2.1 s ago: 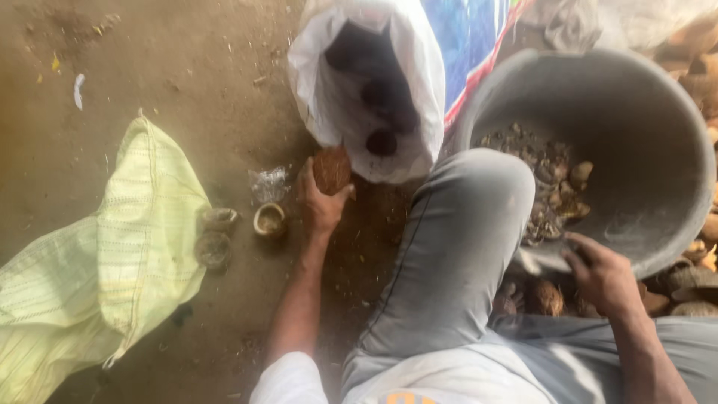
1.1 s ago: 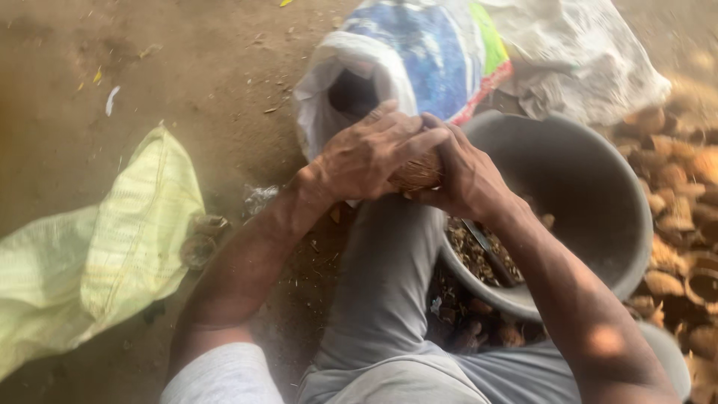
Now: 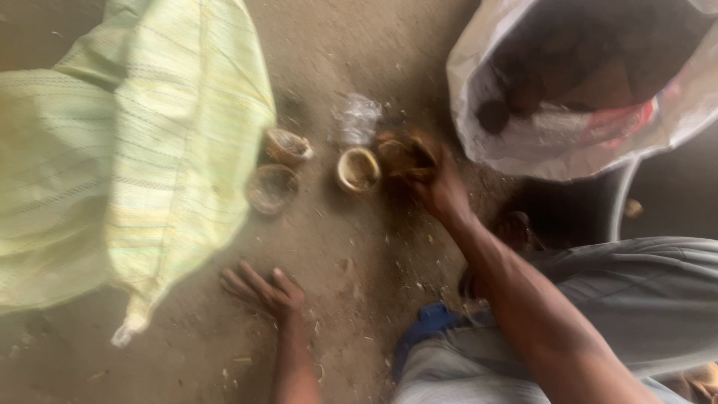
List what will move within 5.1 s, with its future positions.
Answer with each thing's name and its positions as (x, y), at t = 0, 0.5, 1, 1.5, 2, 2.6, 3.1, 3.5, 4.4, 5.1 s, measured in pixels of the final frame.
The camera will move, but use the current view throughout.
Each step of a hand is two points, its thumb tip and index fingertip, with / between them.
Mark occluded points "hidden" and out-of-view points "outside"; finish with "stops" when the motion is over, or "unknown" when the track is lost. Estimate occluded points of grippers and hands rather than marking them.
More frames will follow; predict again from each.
brown husky coconut: (404, 155) (426, 143) outside outside outside hidden hidden hidden hidden hidden
knife with dark handle: (550, 270) (550, 270) (550, 270) (550, 270) (550, 270) (519, 251) (549, 295) (612, 354) (624, 349) (598, 297)
left hand: (274, 266)/(237, 259) (280, 280)/(245, 272) (366, 215)/(356, 201) outside outside (693, 129)/(680, 105) (504, 133)/(499, 118) (496, 119)/(483, 112) outside outside
right hand: (408, 173)/(431, 135) (421, 174)/(464, 126) outside outside outside (581, 316)/(578, 309) (601, 330)/(609, 321) outside/(674, 397) outside outside

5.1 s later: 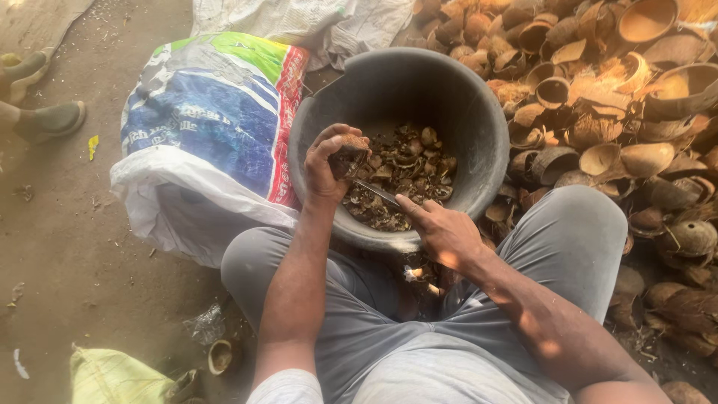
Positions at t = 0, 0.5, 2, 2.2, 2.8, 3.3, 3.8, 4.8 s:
knife with dark handle: (385, 195) (385, 197) (369, 193) (372, 187) (378, 194) (365, 188) (381, 201) (372, 186)
left hand: (338, 138)/(346, 124) (350, 142)/(356, 130) (335, 145)/(336, 145) (326, 140)/(330, 142) (345, 149)/(349, 140) (334, 150)/(338, 150) (343, 149)/(352, 143) (328, 141)/(338, 136)
right hand: (413, 220)/(398, 193) (425, 224)/(401, 195) (394, 219)/(374, 188) (386, 210)/(377, 188) (417, 223)/(392, 191) (377, 212)/(366, 187) (413, 222)/(385, 194) (386, 209)/(379, 188)

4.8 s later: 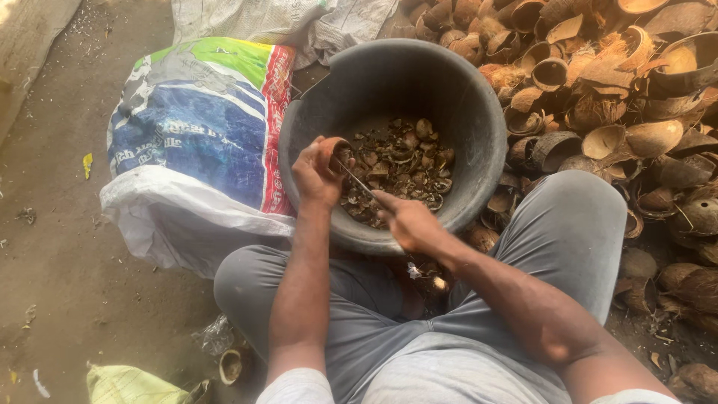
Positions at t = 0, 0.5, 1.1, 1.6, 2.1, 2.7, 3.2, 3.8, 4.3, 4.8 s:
knife with dark handle: (362, 186) (372, 200) (359, 191) (368, 198) (362, 205) (362, 191) (374, 203) (370, 201) (375, 190) (369, 195)
small coconut shell cup: (335, 156) (342, 166) (348, 165) (346, 167) (344, 166) (338, 161) (339, 169) (357, 173) (333, 162) (340, 161)
left hand: (314, 143)/(325, 136) (328, 151)/(334, 142) (340, 151)/(339, 147) (340, 153)/(343, 151) (344, 153)/(336, 154) (321, 144)/(329, 151) (327, 146)/(333, 148) (343, 152)/(346, 152) (317, 148)/(321, 141) (329, 147)/(330, 138)
right hand: (380, 208)/(372, 186) (415, 221)/(386, 195) (372, 210)/(358, 183) (385, 216)/(377, 195) (383, 224)/(371, 200) (391, 214)/(378, 199) (401, 216)/(391, 202) (398, 226)/(380, 194) (389, 216)/(383, 198) (408, 221)/(385, 191)

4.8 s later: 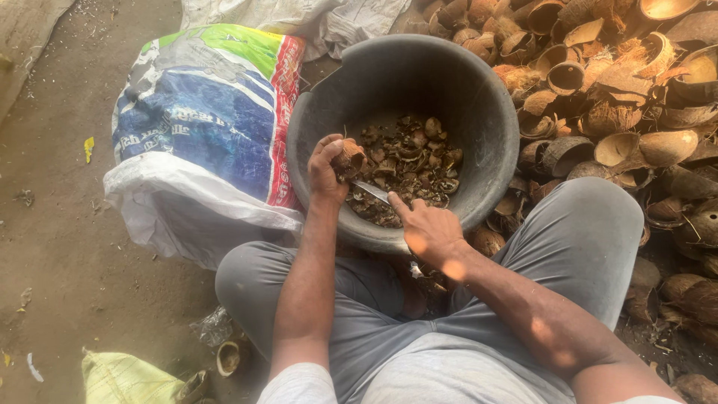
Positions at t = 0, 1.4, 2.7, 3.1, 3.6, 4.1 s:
knife with dark handle: (376, 193) (380, 196) (374, 208) (384, 193) (390, 183) (380, 192)
small coconut shell cup: (348, 158) (349, 159) (358, 164) (343, 155) (362, 179) (349, 173)
left hand: (338, 143)/(339, 134) (335, 144)/(341, 137) (343, 149)/(342, 147) (316, 143)/(336, 138) (355, 154)/(367, 158) (346, 150)/(349, 142)
right hand: (415, 221)/(393, 190) (420, 221)/(395, 193) (369, 221)/(370, 200) (388, 214)/(383, 188) (417, 200)/(403, 181) (415, 210)/(395, 186)

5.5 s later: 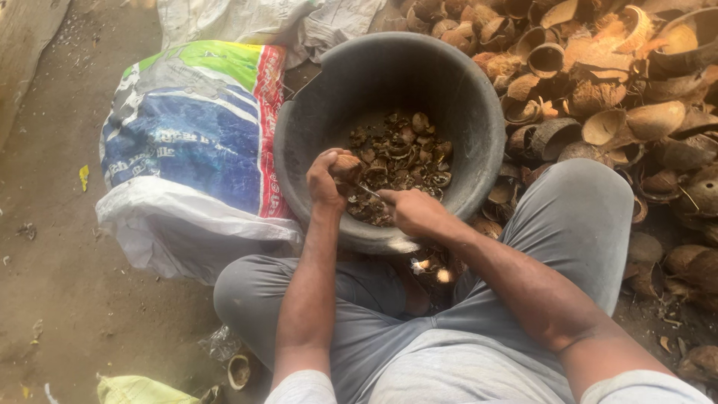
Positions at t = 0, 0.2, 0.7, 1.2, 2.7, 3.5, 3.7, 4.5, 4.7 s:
knife with dark handle: (372, 194) (365, 186) (366, 200) (368, 213) (395, 168) (369, 199) (357, 221) (369, 210) (362, 211)
small coconut shell cup: (346, 169) (341, 169) (337, 169) (337, 176) (329, 153) (322, 175) (336, 182) (338, 173) (346, 178)
left hand: (329, 153)/(339, 147) (322, 154)/(328, 146) (319, 154)/(324, 147) (317, 166)/(339, 153) (335, 144)/(322, 135) (291, 161)/(310, 147) (313, 166)/(331, 156) (315, 159)/(333, 149) (324, 161)/(344, 154)
right hand: (390, 207)/(383, 195) (383, 206)/(372, 185) (390, 219)/(376, 199) (380, 226)/(380, 216) (404, 188)/(412, 192) (388, 225)/(386, 228) (365, 241)/(378, 250) (374, 231)/(385, 241) (368, 227)/(367, 237)

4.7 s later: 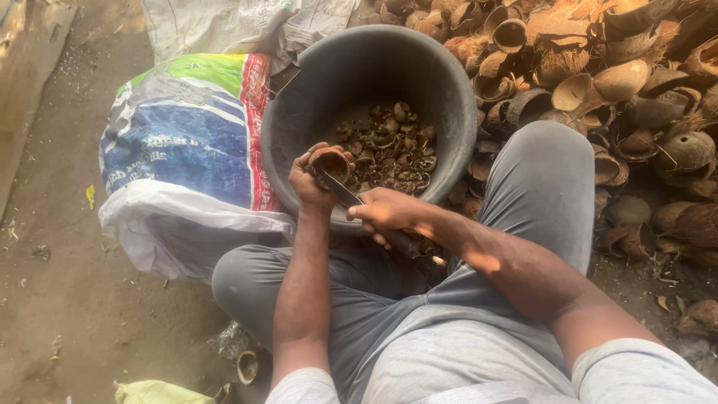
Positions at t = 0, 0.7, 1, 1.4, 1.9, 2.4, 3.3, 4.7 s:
knife with dark handle: (346, 196) (350, 191) (386, 147) (391, 157) (392, 171) (390, 169) (387, 174) (380, 131)
small coconut shell cup: (330, 167) (324, 158) (316, 139) (386, 86) hidden hidden hidden hidden
dark broken coconut shell: hidden hidden hidden hidden hidden hidden (200, 242) (352, 160)
left hand: (307, 153)/(325, 144) (304, 151)/(313, 138) (330, 139)/(301, 124) (330, 124)/(360, 107) (117, 223)/(132, 218) (252, 219)/(260, 221) (187, 252)/(196, 235) (341, 158)/(354, 156)
right hand: (352, 211)/(353, 221) (356, 209)/(355, 220) (391, 170)/(391, 178) (385, 173)/(392, 182) (388, 192)/(398, 196) (390, 188)/(398, 193) (386, 194)/(395, 199) (363, 167)/(370, 150)

